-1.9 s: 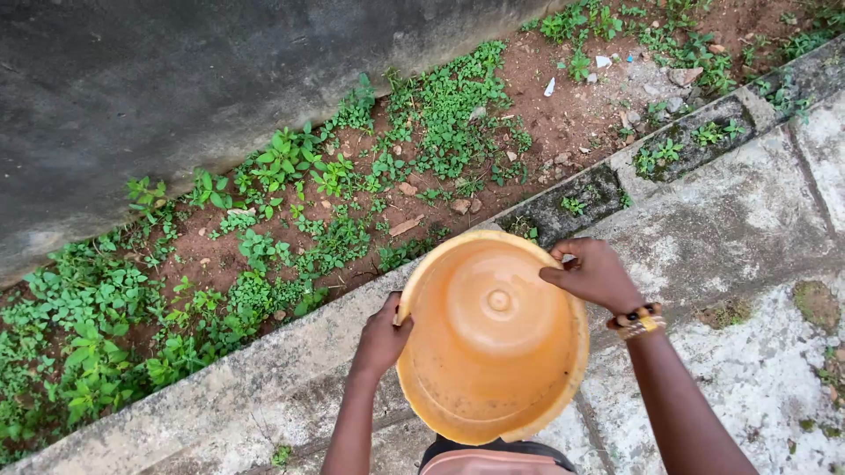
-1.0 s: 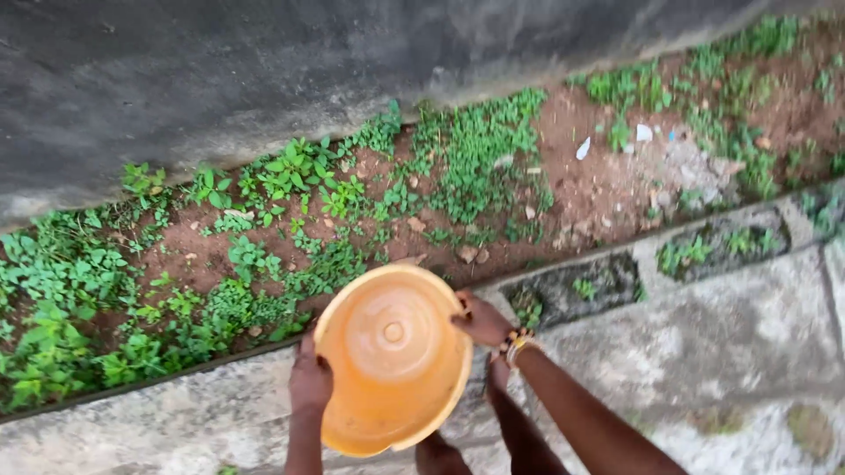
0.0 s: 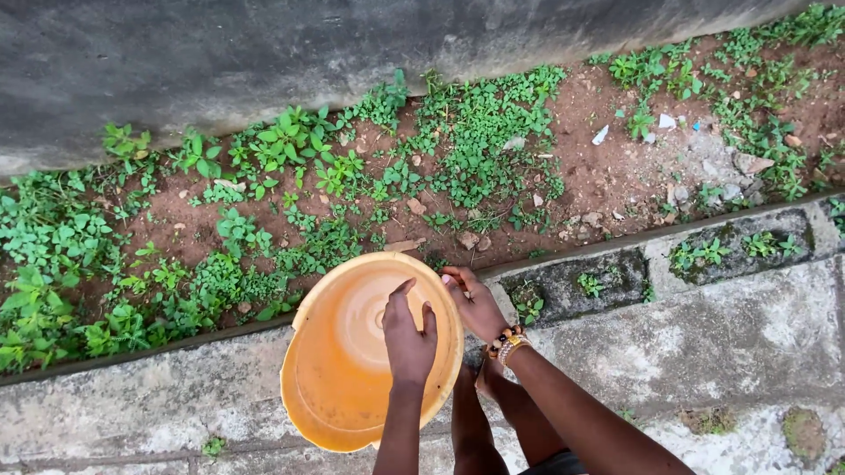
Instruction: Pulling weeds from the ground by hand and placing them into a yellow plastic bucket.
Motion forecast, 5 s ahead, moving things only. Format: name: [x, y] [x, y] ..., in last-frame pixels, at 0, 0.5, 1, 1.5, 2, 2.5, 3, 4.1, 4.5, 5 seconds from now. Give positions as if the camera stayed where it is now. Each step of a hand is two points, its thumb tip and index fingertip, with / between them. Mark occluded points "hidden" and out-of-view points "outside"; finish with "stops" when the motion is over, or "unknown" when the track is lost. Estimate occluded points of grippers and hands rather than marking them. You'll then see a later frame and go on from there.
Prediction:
thin weed sprig with small leaves: hidden hidden hidden hidden hidden hidden [450, 208] [451, 215] [449, 239] [443, 286]
left hand: [426, 307]/[409, 281] [424, 290]/[404, 268] [443, 287]/[425, 267] [448, 246]/[431, 232] [458, 235]/[445, 235] [451, 222]/[430, 217] [456, 210]/[439, 217] [447, 222]/[443, 222] [454, 238]/[453, 240] [447, 291]/[446, 281]
right hand: [447, 281]/[446, 271] [456, 283]/[456, 267] [475, 277]/[464, 268] [508, 255]/[500, 248] [488, 244]/[482, 240] [482, 229]/[475, 225] [480, 233]/[473, 232] [482, 226]/[478, 226] [478, 232]/[477, 231] [446, 289]/[438, 281]

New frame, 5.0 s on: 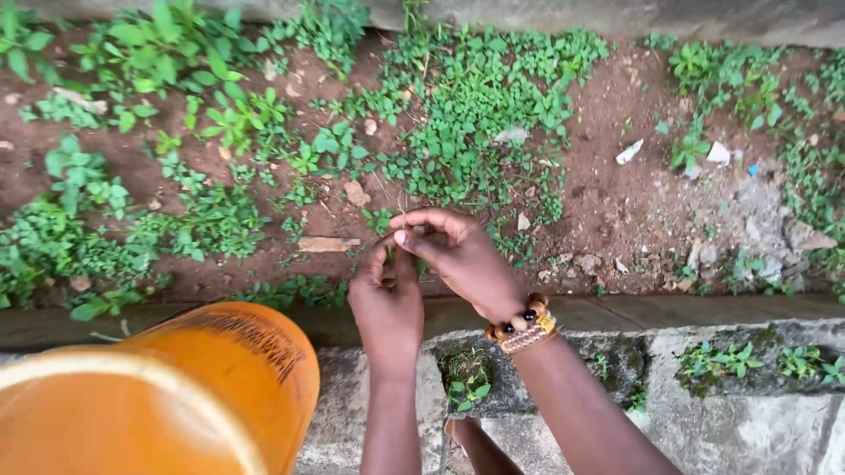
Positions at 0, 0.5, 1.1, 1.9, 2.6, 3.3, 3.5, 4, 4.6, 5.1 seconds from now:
yellow plastic bucket: [158, 402] [158, 402] [245, 347] [204, 198] [193, 244] stops
thin weed sprig with small leaves: [399, 245] [175, 439] [286, 257] [286, 257] [286, 257] [286, 257] [286, 257] hidden hidden hidden
leafy green weed sprig: hidden hidden hidden hidden [423, 180] [406, 247] [374, 330] [268, 229] stops
weed sprig with pale root: hidden hidden hidden hidden hidden hidden hidden [364, 258] [370, 257] [207, 334]
left hand: [403, 246]/[403, 231] [80, 390]/[25, 268] [94, 275]/[60, 262] [170, 215]/[65, 194] [404, 197]/[390, 189] [395, 254]/[408, 248] [373, 340]/[395, 331] [333, 311]/[300, 270] [341, 347]/[312, 330] [204, 339]/[226, 322]
right hand: [401, 241]/[391, 227] [133, 442]/[117, 414] [356, 318]/[369, 288] [406, 219]/[395, 215] [434, 188]/[425, 176] [437, 258]/[425, 246] [463, 242]/[456, 234] [366, 273]/[356, 240] [372, 260]/[370, 257] [263, 414]/[238, 385]

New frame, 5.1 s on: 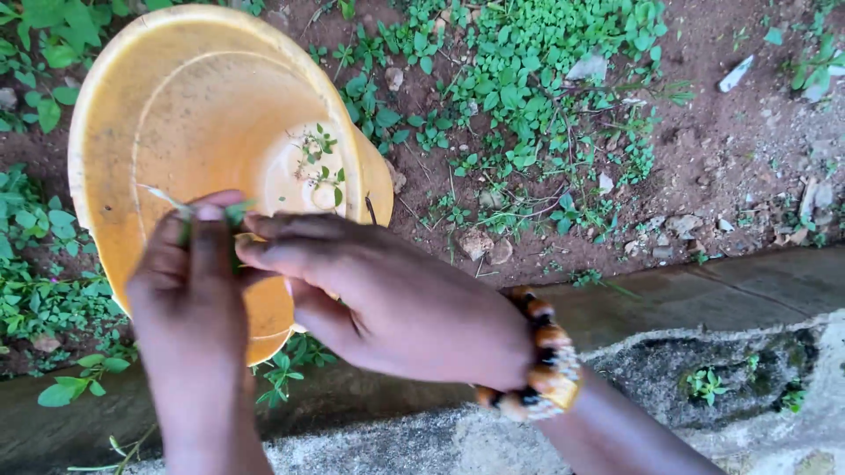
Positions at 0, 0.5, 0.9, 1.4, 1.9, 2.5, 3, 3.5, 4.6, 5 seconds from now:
weed sprig with pale root: [211, 215] [307, 167] [307, 167] [307, 167] [307, 167] [307, 167] [307, 167] [307, 167] hidden hidden
broad-leaved weed sprig: hidden hidden [398, 117] [398, 117] [398, 117] [371, 111] [395, 135] [436, 235] [263, 251] [263, 251]
small green weed tuft: hidden hidden hidden hidden hidden hidden hidden hidden [497, 131] [509, 172]
left hand: [204, 212]/[237, 201] [327, 235]/[314, 197] [481, 259]/[480, 242] [504, 218]/[490, 206] [464, 192]/[466, 191] [417, 169]/[426, 154] [396, 167]/[408, 158] [385, 269]/[418, 223] [488, 219]/[490, 213] [457, 214]/[457, 210]
right hand: [292, 301]/[248, 240] [476, 184]/[467, 170] [435, 168]/[440, 144] [384, 89]/[367, 82] [404, 101]/[399, 97] [389, 113]/[387, 108] [400, 135]/[401, 133] [412, 262]/[387, 237] [501, 139]/[504, 115] [505, 172]/[501, 168]

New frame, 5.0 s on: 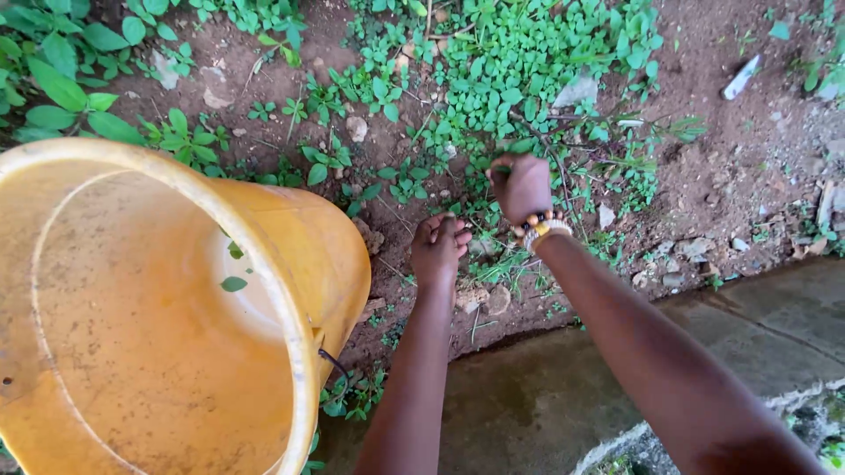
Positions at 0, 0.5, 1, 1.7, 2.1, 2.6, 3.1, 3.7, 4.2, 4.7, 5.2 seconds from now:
yellow plastic bucket: [178, 310] [178, 310] [178, 310] [355, 168] [773, 104] [804, 167] stops
small green weed tuft: [499, 172] [392, 280] hidden hidden hidden hidden hidden hidden hidden hidden hidden
small bunch of grassy weeds: hidden hidden hidden hidden hidden hidden [533, 166] [550, 201] [780, 148] outside hidden
left hand: [451, 218]/[451, 215] [382, 229]/[410, 208] [400, 220]/[411, 208] [445, 276]/[442, 243] [511, 210]/[569, 190] [600, 205]/[554, 194] [487, 205]/[489, 199] [487, 187]/[493, 186] [696, 108]/[695, 103] [542, 179]/[546, 174] [485, 175]/[487, 171]
right hand: [495, 171]/[490, 168] [359, 302]/[351, 277] [239, 401]/[209, 351] [537, 229]/[525, 209] outside [721, 276]/[683, 273] [530, 202]/[521, 165] [558, 206]/[554, 186] [786, 156]/[804, 131] [601, 182]/[596, 165] [529, 125]/[530, 135]

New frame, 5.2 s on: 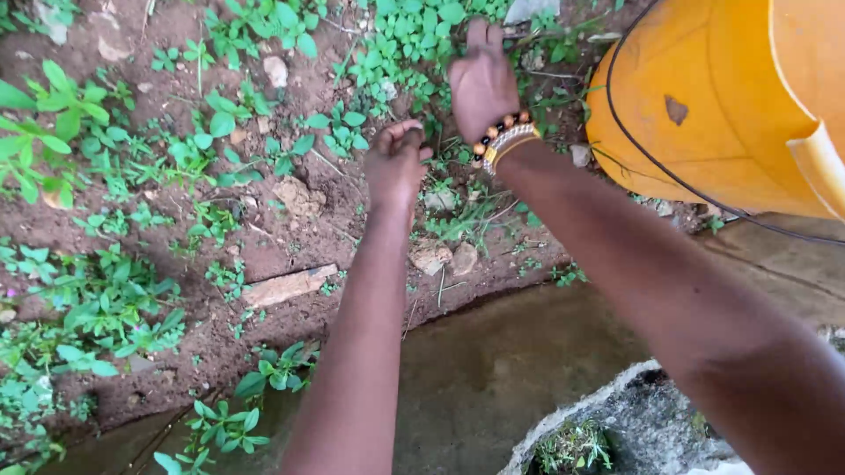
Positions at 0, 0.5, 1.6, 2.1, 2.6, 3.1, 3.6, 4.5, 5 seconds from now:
small-leaved weed clump: [473, 37] [442, 100] hidden hidden hidden hidden hidden hidden hidden
round-leaved weed sprig: hidden hidden hidden hidden [421, 130] [416, 138] [418, 131] [482, 176] outside
left hand: [415, 131]/[417, 125] [412, 150]/[413, 142] [442, 134]/[448, 128] [422, 155]/[427, 151] [435, 142]/[427, 152] [428, 149]/[421, 146] [417, 135]/[413, 133] [461, 172]/[469, 165] outside
right hand: [462, 61]/[464, 75] [444, 100]/[448, 108] [548, 124]/[543, 74] [436, 108]/[417, 97] [471, 171]/[463, 168] [476, 182]/[471, 175] [471, 189]/[466, 178] [504, 192]/[502, 176] outside

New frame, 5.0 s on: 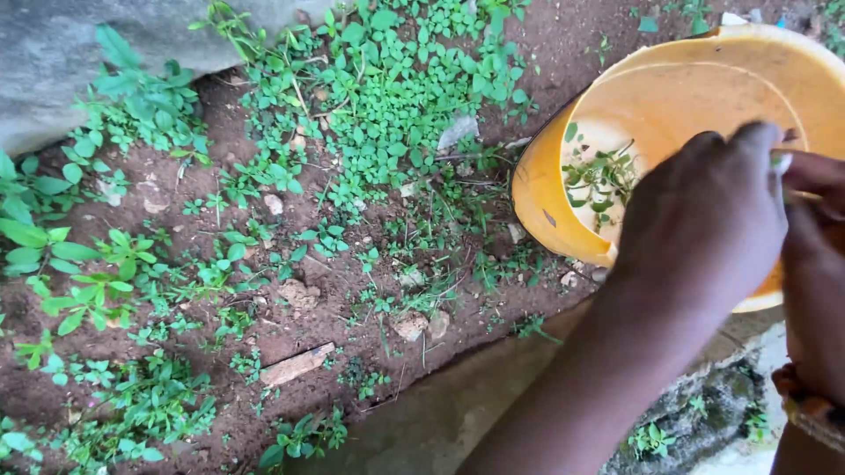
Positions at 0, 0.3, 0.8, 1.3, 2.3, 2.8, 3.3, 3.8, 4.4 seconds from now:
tiny green weed seedlings: hidden hidden [321, 192] [306, 209] [331, 197] [326, 198] [316, 204] [324, 192] [347, 202]
left hand: [800, 178]/[784, 150] [732, 199]/[730, 127] [339, 216]/[298, 183] [308, 215]/[307, 209] [343, 232]/[340, 225] [334, 204]/[309, 187] [307, 209]/[298, 210] [325, 196]/[318, 188] [352, 204]/[354, 198]
right hand: [775, 203]/[776, 170] [824, 233]/[797, 221] [361, 202]/[352, 191] [352, 255]/[343, 247] [348, 220]/[349, 216] [357, 208]/[349, 203] [370, 218]/[364, 210] [367, 220]/[360, 212] [366, 205]/[359, 200]

